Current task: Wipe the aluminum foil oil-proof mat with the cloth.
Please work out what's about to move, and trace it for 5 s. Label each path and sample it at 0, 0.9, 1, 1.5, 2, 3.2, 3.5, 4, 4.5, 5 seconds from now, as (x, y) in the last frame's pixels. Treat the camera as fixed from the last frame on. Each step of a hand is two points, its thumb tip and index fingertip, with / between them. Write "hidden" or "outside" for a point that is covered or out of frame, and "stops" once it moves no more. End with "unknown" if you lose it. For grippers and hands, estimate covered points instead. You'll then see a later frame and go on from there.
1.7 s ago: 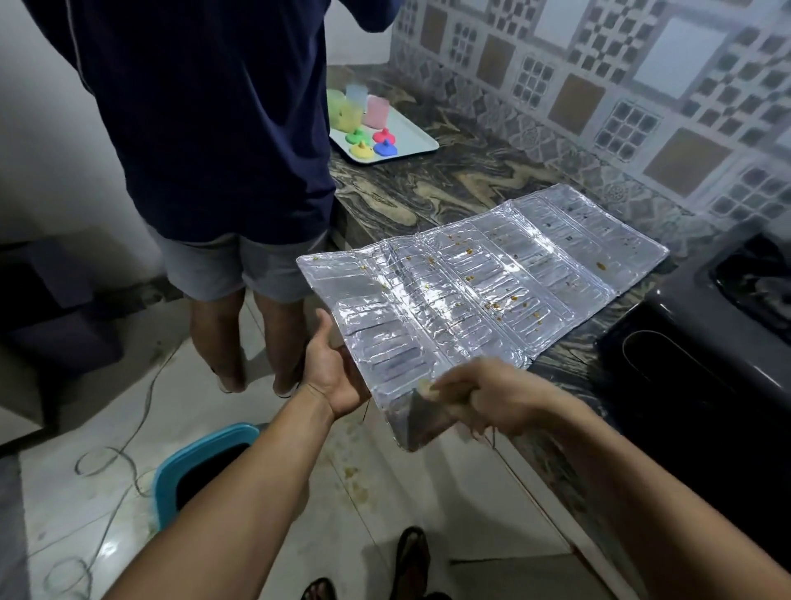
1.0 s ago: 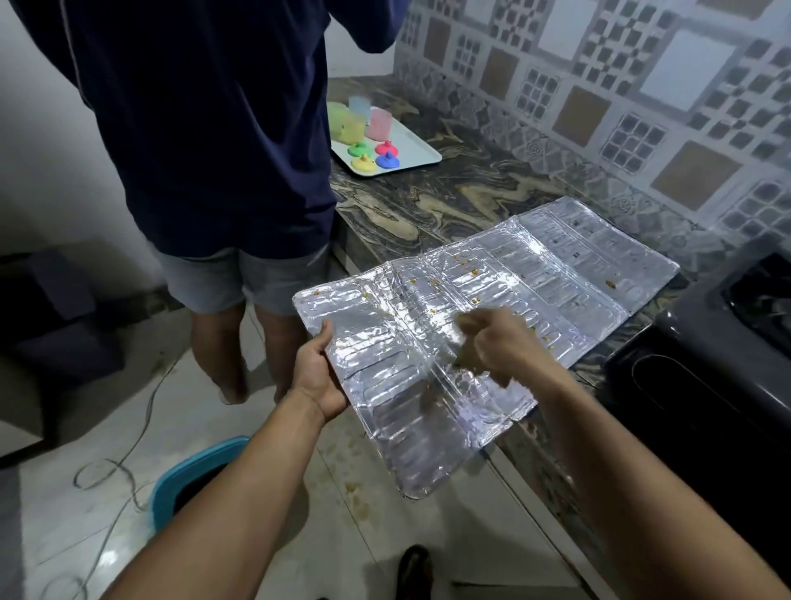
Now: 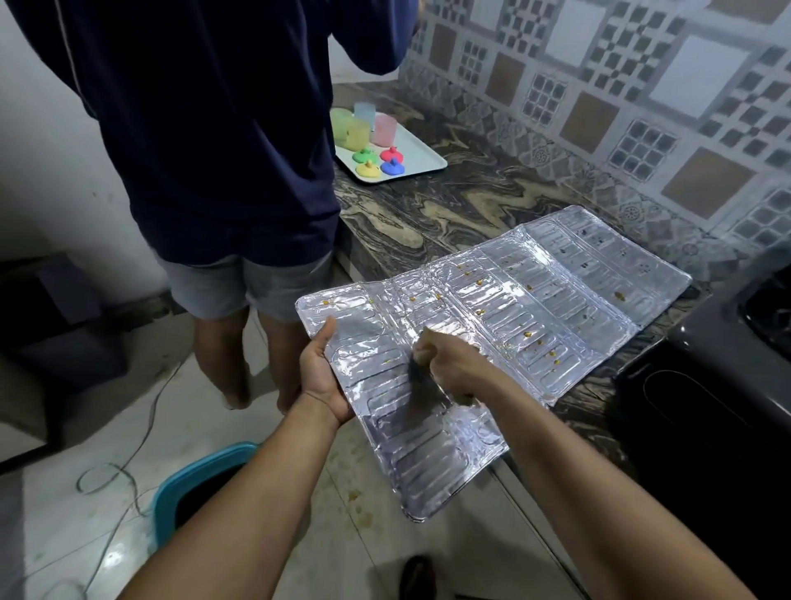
brown wiping cloth: (424, 350) (401, 439) (444, 400) (395, 343) (397, 304) (383, 307) (323, 314) (302, 324) (326, 316) (323, 311)
left hand: (339, 318)/(383, 323) (340, 318)/(390, 335) (337, 315)/(386, 327) (335, 311)/(373, 313) (305, 301)/(356, 309) (299, 297)/(349, 305) (298, 300)/(337, 296) (267, 306)/(326, 310) (281, 296)/(342, 306) (282, 285)/(340, 300)
right hand: (449, 370)/(418, 368) (438, 443)/(395, 450) (468, 391)/(430, 390) (419, 357)/(399, 359) (402, 312)/(404, 320) (384, 293)/(368, 289) (347, 327)/(317, 330) (339, 336)/(295, 333) (346, 330)/(321, 320) (355, 328)/(322, 309)

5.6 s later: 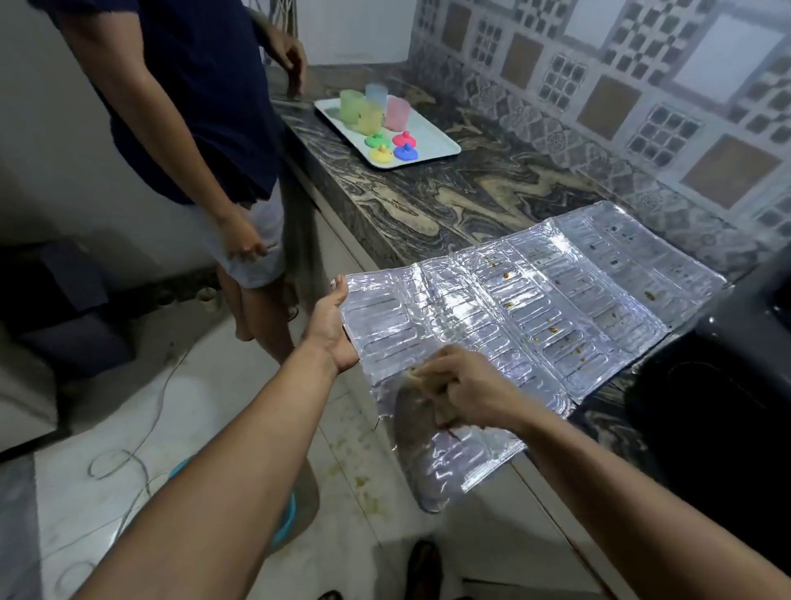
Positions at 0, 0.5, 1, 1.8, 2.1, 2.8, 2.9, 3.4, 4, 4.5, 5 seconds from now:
silver aluminum foil mat: (524, 319) (532, 313) (520, 308) (511, 309) (507, 316) (518, 311) (516, 313) (515, 306) (520, 310) (524, 308) (529, 307)
brown wiping cloth: (426, 384) (401, 293) (423, 292) (499, 365) (510, 388) (557, 347) (587, 339) (586, 315) (583, 292) (539, 274) (520, 256)
left hand: (345, 277)/(385, 295) (363, 311)/(391, 312) (354, 308)/(375, 310) (349, 309)/(370, 307) (344, 321)/(328, 324) (501, 346)/(471, 299) (504, 349)/(472, 302) (500, 349)/(473, 283) (494, 345)/(456, 270) (495, 345)/(444, 269) (495, 344)/(444, 269)
right hand: (447, 382)/(416, 376) (408, 301)/(395, 302) (426, 286)/(424, 288) (497, 357)/(495, 360) (513, 403)/(503, 394) (542, 361)/(542, 342) (555, 343)/(561, 328) (558, 316)/(567, 301) (554, 297)/(555, 278) (519, 285)/(513, 268) (495, 265)/(489, 250)

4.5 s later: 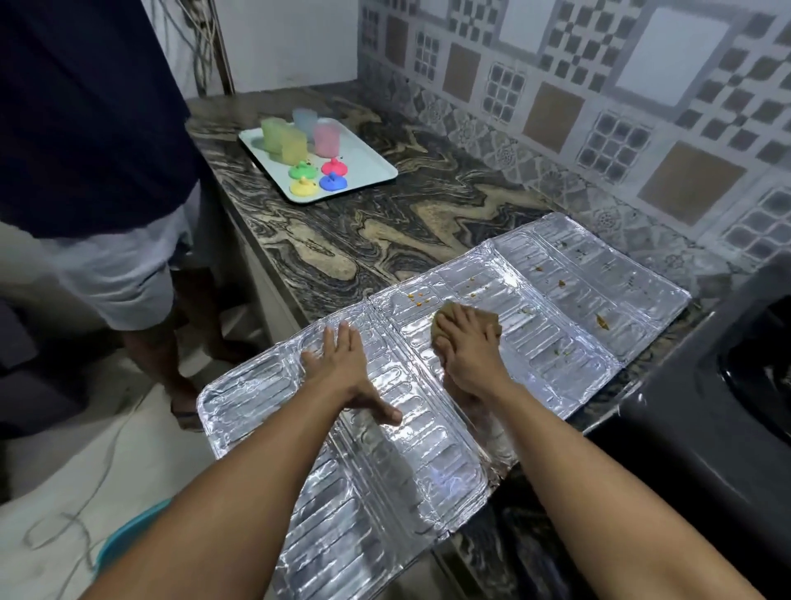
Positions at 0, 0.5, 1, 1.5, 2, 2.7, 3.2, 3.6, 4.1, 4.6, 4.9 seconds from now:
silver aluminum foil mat: (439, 369) (445, 367) (448, 364) (449, 358) (451, 354) (446, 356) (436, 365) (428, 361) (429, 362) (439, 374) (429, 387)
brown wiping cloth: (465, 320) (443, 300) (439, 294) (443, 285) (444, 285) (556, 306) (438, 346) (420, 328) (491, 314) (545, 349) (506, 375)
left hand: (399, 420)/(350, 323) (400, 418)/(350, 323) (401, 419)/(350, 324) (406, 387)/(362, 324) (398, 368)/(375, 307) (397, 374)/(372, 304) (399, 370)/(374, 303) (398, 367)/(374, 302) (401, 368)/(391, 300) (383, 383)/(375, 320) (423, 415)/(414, 324)
right hand: (439, 336)/(436, 313) (413, 313)/(410, 293) (408, 305)/(403, 288) (415, 300)/(414, 278) (414, 300)/(415, 279) (522, 304)/(533, 297) (513, 307)/(507, 301) (418, 346)/(415, 321) (480, 325)/(492, 301) (516, 364)/(542, 342) (479, 391)/(502, 355)

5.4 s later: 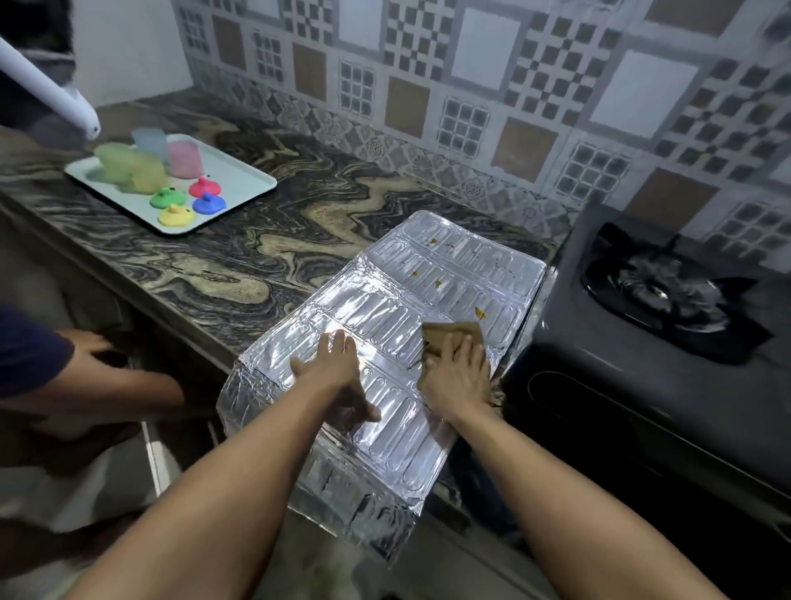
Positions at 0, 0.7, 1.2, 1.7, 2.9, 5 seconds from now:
silver aluminum foil mat: (383, 371) (380, 391) (384, 389) (392, 383) (388, 388) (378, 394)
brown wiping cloth: (452, 344) (436, 365) (401, 330) (364, 294) (441, 308) hidden
left hand: (379, 417)/(345, 333) (381, 401)/(345, 324) (378, 405)/(344, 324) (376, 404)/(344, 324) (379, 403)/(344, 324) (388, 386)/(360, 318)
right hand: (431, 357)/(452, 331) (427, 389)/(438, 350) (408, 363)/(402, 315) (374, 305)/(363, 283) (403, 311)/(442, 304) unknown

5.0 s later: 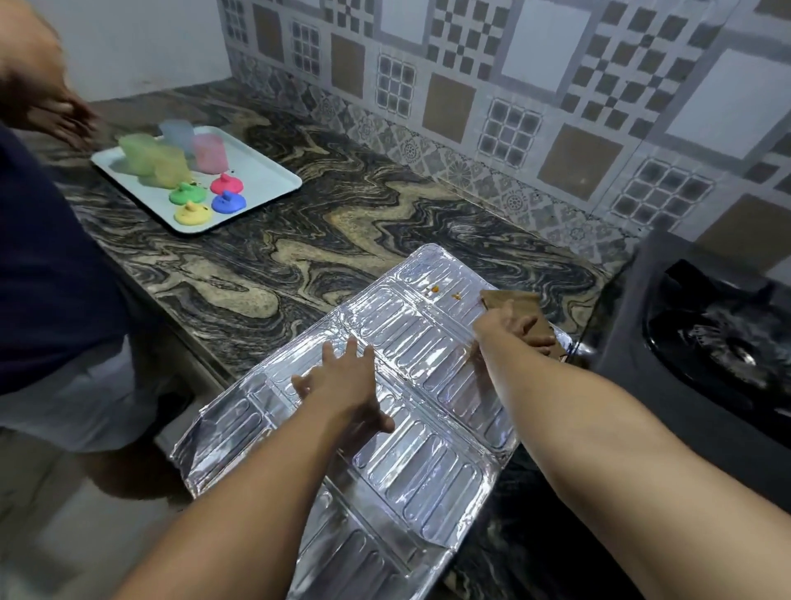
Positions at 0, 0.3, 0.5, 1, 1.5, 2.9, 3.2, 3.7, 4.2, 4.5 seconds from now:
brown wiping cloth: hidden (482, 270) (432, 302) (439, 320) (441, 276) (434, 289) (503, 315) (525, 320) (468, 312) (535, 328)
left hand: (397, 429)/(374, 343) (394, 428)/(371, 345) (396, 427)/(371, 344) (394, 424)/(355, 323) stops

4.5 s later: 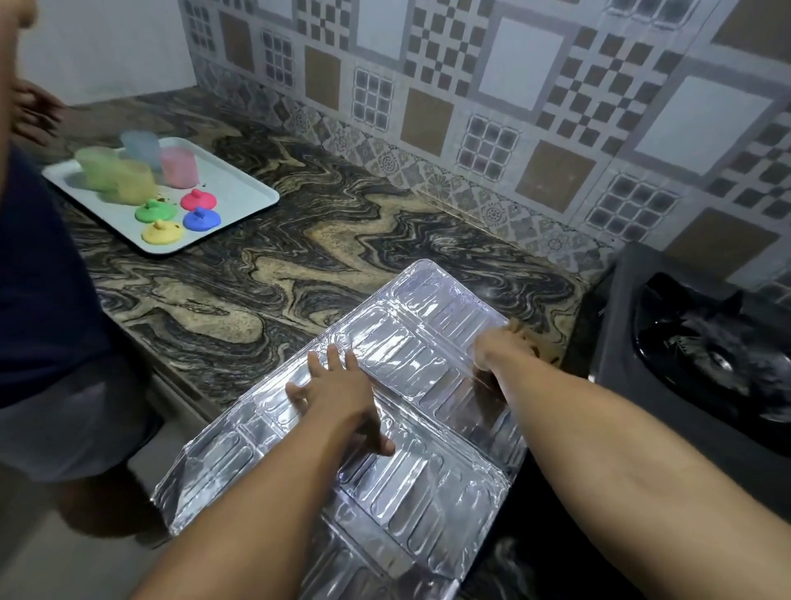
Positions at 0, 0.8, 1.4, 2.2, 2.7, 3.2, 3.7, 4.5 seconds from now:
silver aluminum foil mat: (376, 455) (371, 445) (371, 449) (366, 476) (366, 486) (399, 477) (404, 467) (408, 454)
brown wiping cloth: (524, 341) (473, 388) outside stops
left hand: (393, 449)/(344, 346) (394, 428)/(323, 348) (329, 389)/(293, 360) (211, 435)/(183, 447) (183, 466)/(210, 421) (222, 445)/(215, 424) (210, 449)/(221, 438) (213, 482)/(215, 454)
right hand: (487, 357)/(502, 335) (463, 412)/(454, 395) (487, 498)/(478, 472) (351, 409)/(346, 362) (233, 431)/(202, 383) (272, 420)/(250, 360) (280, 402)/(274, 358) (279, 396)/(270, 375)

